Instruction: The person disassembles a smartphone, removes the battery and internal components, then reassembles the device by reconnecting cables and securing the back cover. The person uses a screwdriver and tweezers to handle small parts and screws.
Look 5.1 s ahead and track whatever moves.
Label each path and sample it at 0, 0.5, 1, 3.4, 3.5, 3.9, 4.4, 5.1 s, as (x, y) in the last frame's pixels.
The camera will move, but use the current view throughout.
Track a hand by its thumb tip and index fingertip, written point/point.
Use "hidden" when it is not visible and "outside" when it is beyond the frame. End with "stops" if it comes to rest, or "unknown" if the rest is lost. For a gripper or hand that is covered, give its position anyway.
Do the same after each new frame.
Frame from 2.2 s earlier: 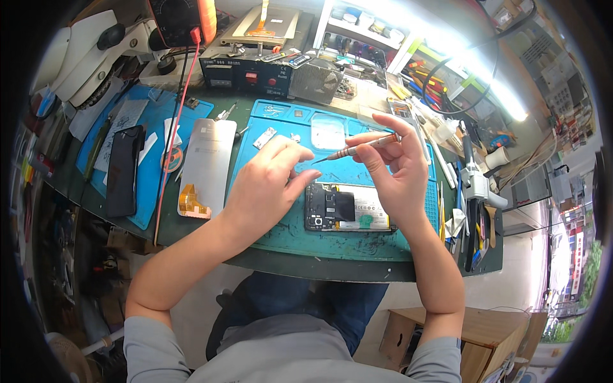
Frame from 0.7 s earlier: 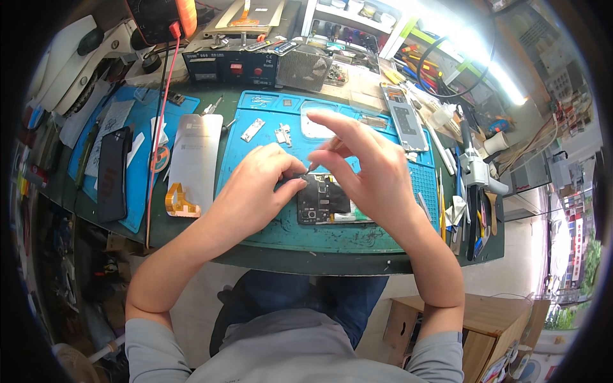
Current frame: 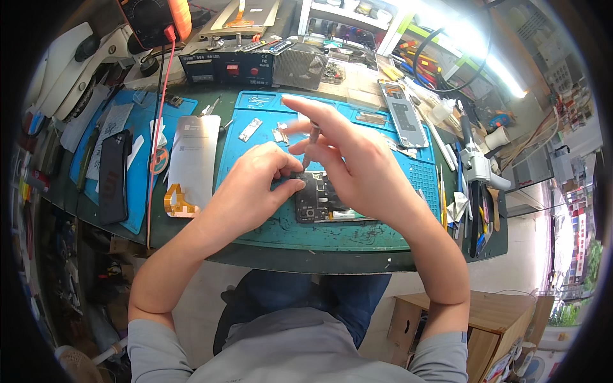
precision screwdriver: (311, 144) (315, 141) (315, 143) (337, 193) (336, 194) (333, 196) (330, 199) (329, 199)
left hand: (298, 186)/(295, 170) (298, 187)/(295, 171) (299, 187)/(294, 176) (305, 221)/(307, 211) (306, 221)/(307, 211) (298, 193)/(300, 183) (298, 189)/(302, 172) (294, 192)/(301, 174)
right hand: (302, 152)/(289, 99) (303, 152)/(296, 100) (307, 148)/(299, 92) (325, 199)/(313, 155) (324, 200)/(312, 156) (323, 211)/(304, 180) (318, 214)/(301, 163) (322, 214)/(296, 167)

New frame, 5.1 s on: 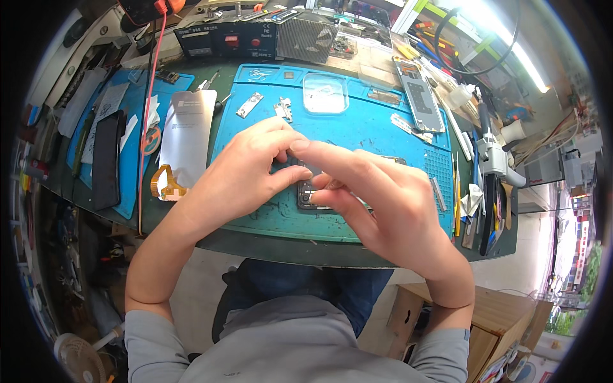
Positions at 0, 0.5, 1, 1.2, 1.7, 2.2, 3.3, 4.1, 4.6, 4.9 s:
precision screwdriver: (335, 185) (336, 186) (383, 97) (356, 95) (357, 94) (349, 119) (378, 137) (357, 180) (356, 193) (360, 181)
left hand: (296, 174)/(305, 155) (295, 173)/(303, 154) (303, 166)/(305, 147) (301, 162)/(303, 146) (291, 139)/(292, 116) (297, 141)/(295, 134) (314, 175)/(313, 160) (322, 204)/(328, 198) (311, 173)/(318, 163) (302, 156)/(307, 143)
right hand: (327, 201)/(297, 146) (329, 200)/(302, 148) (386, 94)/(395, 67) (363, 91)/(368, 72) (363, 89)/(370, 68) (355, 117)/(361, 75) (370, 133)/(387, 75) (346, 184)/(328, 140) (337, 206)/(321, 153) (344, 197)/(328, 135)

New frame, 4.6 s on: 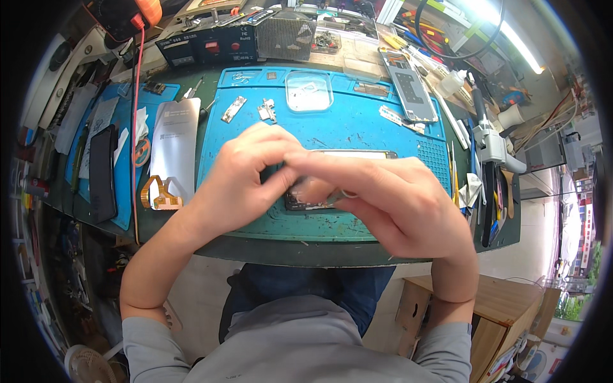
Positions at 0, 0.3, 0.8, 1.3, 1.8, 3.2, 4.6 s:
precision screwdriver: (341, 192) (346, 179) (343, 181) (344, 179) (348, 172) (341, 112) (331, 170)
left hand: (300, 173)/(306, 162) (290, 157)/(294, 143) (290, 160)/(292, 145) (290, 160)/(292, 145) (290, 159)/(291, 145) (290, 147)/(291, 135) (293, 157)/(295, 132)
right hand: (324, 206)/(301, 153) (331, 197)/(308, 134) (326, 197)/(300, 137) (332, 196)/(308, 137) (345, 176)/(328, 109) (345, 101)/(352, 64) (318, 174)/(303, 113)

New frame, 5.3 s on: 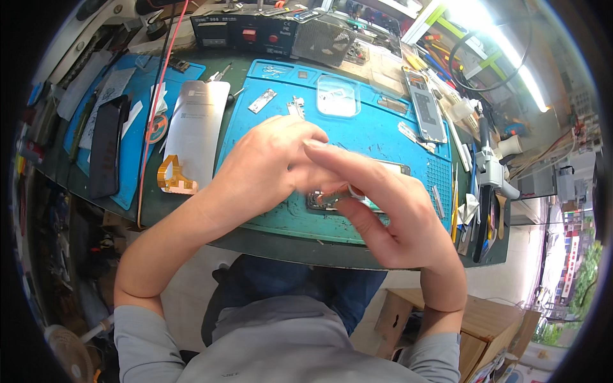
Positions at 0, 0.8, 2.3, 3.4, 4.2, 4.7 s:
precision screwdriver: (343, 191) (343, 180) (372, 116) (375, 138) (364, 147) (349, 146)
left hand: (310, 163)/(318, 141) (312, 165)/(318, 144) (312, 142)/(317, 124) (315, 165)/(345, 151) (296, 156)/(314, 158) (299, 151)/(311, 152)
right hand: (321, 208)/(313, 149) (328, 195)/(316, 135) (382, 109)/(391, 78) (372, 133)/(382, 85) (349, 150)/(351, 98) (339, 152)/(326, 104)

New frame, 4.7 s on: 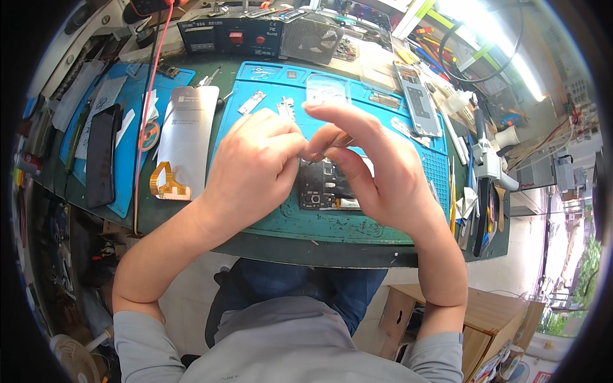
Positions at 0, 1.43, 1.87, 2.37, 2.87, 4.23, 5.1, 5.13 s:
precision screwdriver: (337, 144) (329, 133) (326, 135) (373, 104) (363, 87) (443, 174) stops
phone back cover: (419, 101) (419, 101) (419, 101) (419, 101) (419, 101) (419, 101) (453, 108) (453, 109)
left hand: (289, 152)/(301, 152) (281, 146)/(301, 129) stops
right hand: (328, 150)/(311, 102) (328, 134)/(310, 78) (313, 144)/(307, 78) (358, 105)/(371, 51) (367, 83)/(375, 68) (436, 152)/(443, 140) (472, 117)/(474, 104) (472, 123)/(474, 108)

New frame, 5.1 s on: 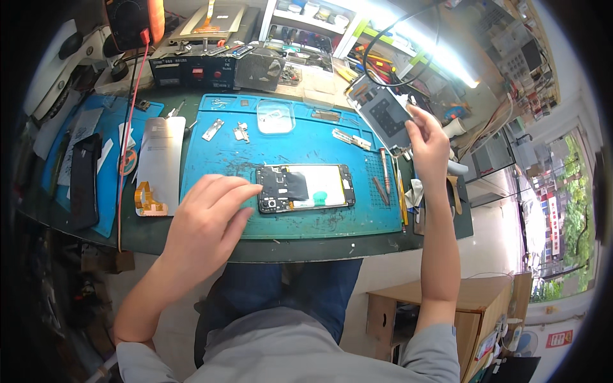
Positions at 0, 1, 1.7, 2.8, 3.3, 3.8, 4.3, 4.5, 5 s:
phone back cover: (382, 112) (311, 131) (309, 146) stops
left hand: (246, 212)/(256, 193) (263, 134)/(265, 121) (261, 178)/(270, 163) (261, 184)/(262, 174) stops
right hand: (410, 122)/(411, 109) (287, 152)/(294, 148) (294, 177)/(298, 175) (309, 190)/(293, 175) (312, 193)/(289, 176) stops

